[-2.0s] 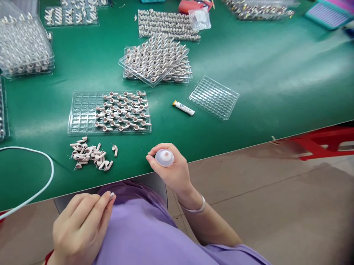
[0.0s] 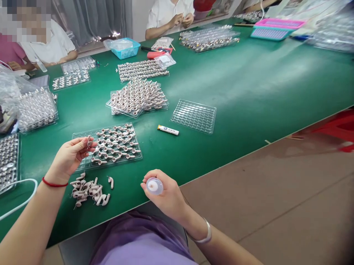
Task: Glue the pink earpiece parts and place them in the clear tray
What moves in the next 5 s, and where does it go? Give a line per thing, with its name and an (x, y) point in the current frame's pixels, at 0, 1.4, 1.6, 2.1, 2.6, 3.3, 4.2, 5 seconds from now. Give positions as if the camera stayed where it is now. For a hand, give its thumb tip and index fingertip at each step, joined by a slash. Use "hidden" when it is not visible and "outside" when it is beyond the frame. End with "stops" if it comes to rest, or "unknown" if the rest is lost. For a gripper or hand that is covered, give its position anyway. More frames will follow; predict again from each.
translucent glue bottle with needle tip: (154, 186) (132, 254) (131, 252) (131, 246) (131, 246) (137, 253) (149, 239) (157, 184)
pink earpiece shell: (90, 143) (114, 232) (116, 230) (118, 223) (118, 222) (120, 227) (119, 228) (90, 135)
left hand: (90, 138)/(92, 140) (118, 231)/(120, 236) (120, 228)/(123, 231) (123, 221)/(125, 218) (123, 222)/(123, 219) (124, 226)/(125, 230) (120, 228)/(121, 224) (90, 135)/(92, 133)
right hand: (144, 184)/(146, 182) (119, 244)/(121, 241) (121, 238)/(120, 236) (124, 231)/(124, 233) (122, 233)/(123, 232) (122, 243)/(123, 238) (130, 237)/(135, 225) (139, 186)/(145, 181)

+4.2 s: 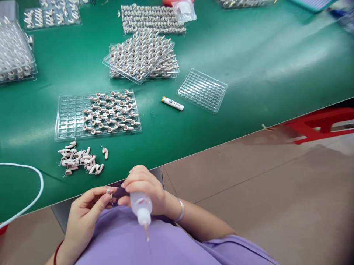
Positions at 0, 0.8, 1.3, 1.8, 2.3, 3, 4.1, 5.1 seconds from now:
translucent glue bottle with needle tip: (142, 205) (152, 155) (151, 155) (152, 155) (153, 155) (129, 164) (133, 182) (114, 191)
pink earpiece shell: (111, 197) (77, 98) (79, 94) (81, 94) (86, 100) stops
pink earpiece shell: (105, 152) (105, 152) (105, 152) (105, 152) (103, 153) (107, 158) (107, 193) (81, 188)
left hand: (111, 195)/(112, 191) (76, 97)/(79, 96) (77, 95)/(79, 95) (79, 96)/(82, 92) (99, 151)/(109, 154) (104, 163)/(106, 164) (109, 197)/(114, 198) (84, 194)/(84, 187)
right hand: (121, 204)/(128, 193) (133, 156)/(140, 152) (133, 157)/(140, 154) (134, 157)/(141, 154) (134, 157)/(142, 153) (112, 168)/(117, 159) (114, 197)/(120, 180) (110, 202)/(106, 185)

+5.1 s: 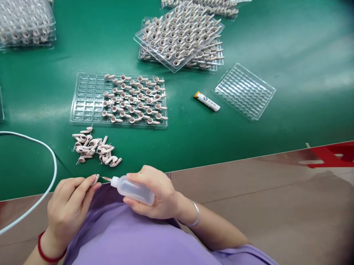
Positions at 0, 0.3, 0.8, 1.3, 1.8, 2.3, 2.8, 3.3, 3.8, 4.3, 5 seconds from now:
translucent glue bottle with needle tip: (133, 189) (133, 189) (134, 190) (138, 189) (137, 193) (133, 193) (139, 190) (121, 209) (121, 206) (143, 202) (143, 197)
pink earpiece shell: (96, 180) (96, 179) (96, 179) (96, 179) (96, 185) (96, 184) (97, 185) (109, 195) (110, 190) (118, 212) (126, 229)
left hand: (94, 184)/(95, 176) (94, 183)/(96, 176) (94, 184)/(96, 177) (93, 185)/(97, 176) (97, 189)/(100, 189) (99, 187)/(100, 186) (97, 188)/(99, 186) (113, 194)/(117, 196) (112, 190)/(116, 195) (119, 208)/(125, 219) (128, 226)/(130, 244)
right hand: (127, 199)/(126, 181) (127, 198)/(127, 179) (127, 199)/(126, 179) (131, 201)/(131, 177) (131, 206)/(129, 181) (127, 204)/(126, 182) (131, 205)/(132, 178) (120, 195)/(116, 194) (121, 192)/(117, 194) (122, 206)/(131, 193) (132, 237)/(131, 202)

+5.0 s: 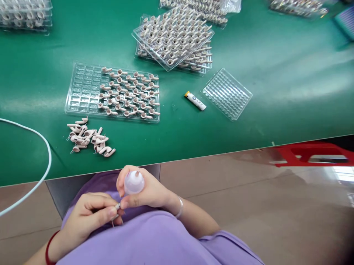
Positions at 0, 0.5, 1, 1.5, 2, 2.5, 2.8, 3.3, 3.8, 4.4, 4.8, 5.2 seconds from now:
translucent glue bottle with needle tip: (134, 183) (133, 187) (133, 189) (135, 181) (139, 189) (133, 186) (137, 180) (120, 193) (118, 189) (118, 190) (128, 191) (135, 187)
pink earpiece shell: (117, 209) (121, 215) (119, 217) (115, 210) (117, 209) (118, 215) (114, 204) (107, 179) (107, 175) (107, 174) (108, 179) (107, 183)
left hand: (119, 209)/(121, 225) (121, 213)/(123, 232) (120, 216)/(123, 228) (118, 206)/(120, 216) (118, 205)/(119, 219) (119, 213)/(122, 228) (116, 201)/(120, 207) (112, 181)/(115, 181) (111, 177)/(115, 178) (113, 176)/(114, 175) (113, 185)/(111, 182) (108, 190)/(109, 184)
right hand: (123, 216)/(123, 187) (128, 223)/(124, 196) (127, 225)/(123, 193) (121, 213)/(124, 187) (122, 209)/(126, 189) (124, 217)/(122, 194) (122, 206)/(126, 186) (120, 179)/(117, 181) (119, 177)/(115, 178) (119, 177)/(115, 179) (118, 182)/(121, 180) (122, 180)/(127, 179)

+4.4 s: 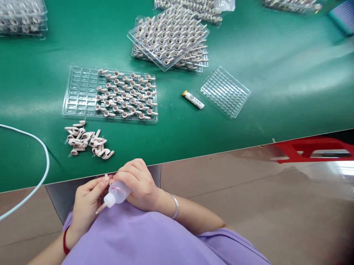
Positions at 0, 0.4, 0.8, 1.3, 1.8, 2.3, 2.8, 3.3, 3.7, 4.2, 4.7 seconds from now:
translucent glue bottle with needle tip: (117, 193) (128, 194) (135, 190) (157, 162) (158, 153) (161, 153) (158, 152) (143, 174) (129, 168) (125, 178) (124, 179)
pink earpiece shell: (106, 177) (107, 182) (106, 187) (99, 142) (95, 71) (100, 80) stops
pink earpiece shell: (80, 124) (80, 124) (80, 124) (80, 124) (80, 124) (80, 124) (81, 123) (118, 179) (98, 175) (88, 171) (88, 171)
left hand: (112, 179)/(114, 177) (112, 188)/(110, 185) (107, 194)/(108, 188) (95, 148)/(98, 143) (94, 70)/(96, 75) (88, 83)/(90, 86) (92, 128)/(89, 128) (109, 185)/(112, 173) (96, 179)/(101, 172) (85, 177)/(88, 169) (85, 178)/(88, 169)
right hand: (118, 180)/(114, 182) (117, 185)/(120, 183) (121, 183)/(126, 182) (137, 161)/(146, 157) (141, 153)/(149, 150) (142, 153)/(150, 149) (140, 153)/(148, 150) (120, 185)/(126, 169) (120, 182)/(124, 157) (121, 188)/(119, 167) (120, 188)/(117, 168)

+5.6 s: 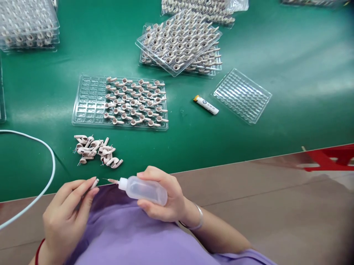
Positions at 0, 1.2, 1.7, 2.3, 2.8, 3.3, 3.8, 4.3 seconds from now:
translucent glue bottle with needle tip: (144, 190) (133, 194) (125, 204) (118, 204) (116, 205) (116, 203) (118, 202) (127, 212)
pink earpiece shell: (95, 183) (97, 184) (108, 194) (108, 189) (109, 188) (110, 187) (110, 187) (112, 195)
left hand: (92, 190)/(95, 181) (98, 189)/(97, 186) (110, 199)/(113, 199) (112, 195)/(113, 194) (112, 194)/(112, 193) (114, 189)/(114, 189) (115, 190)/(115, 188) (113, 200)/(115, 198)
right hand: (140, 203)/(137, 178) (129, 205)/(127, 184) (124, 199)/(119, 189) (123, 194)/(118, 192) (122, 194)/(116, 191) (122, 194)/(115, 191) (124, 192)/(118, 190) (124, 203)/(123, 199)

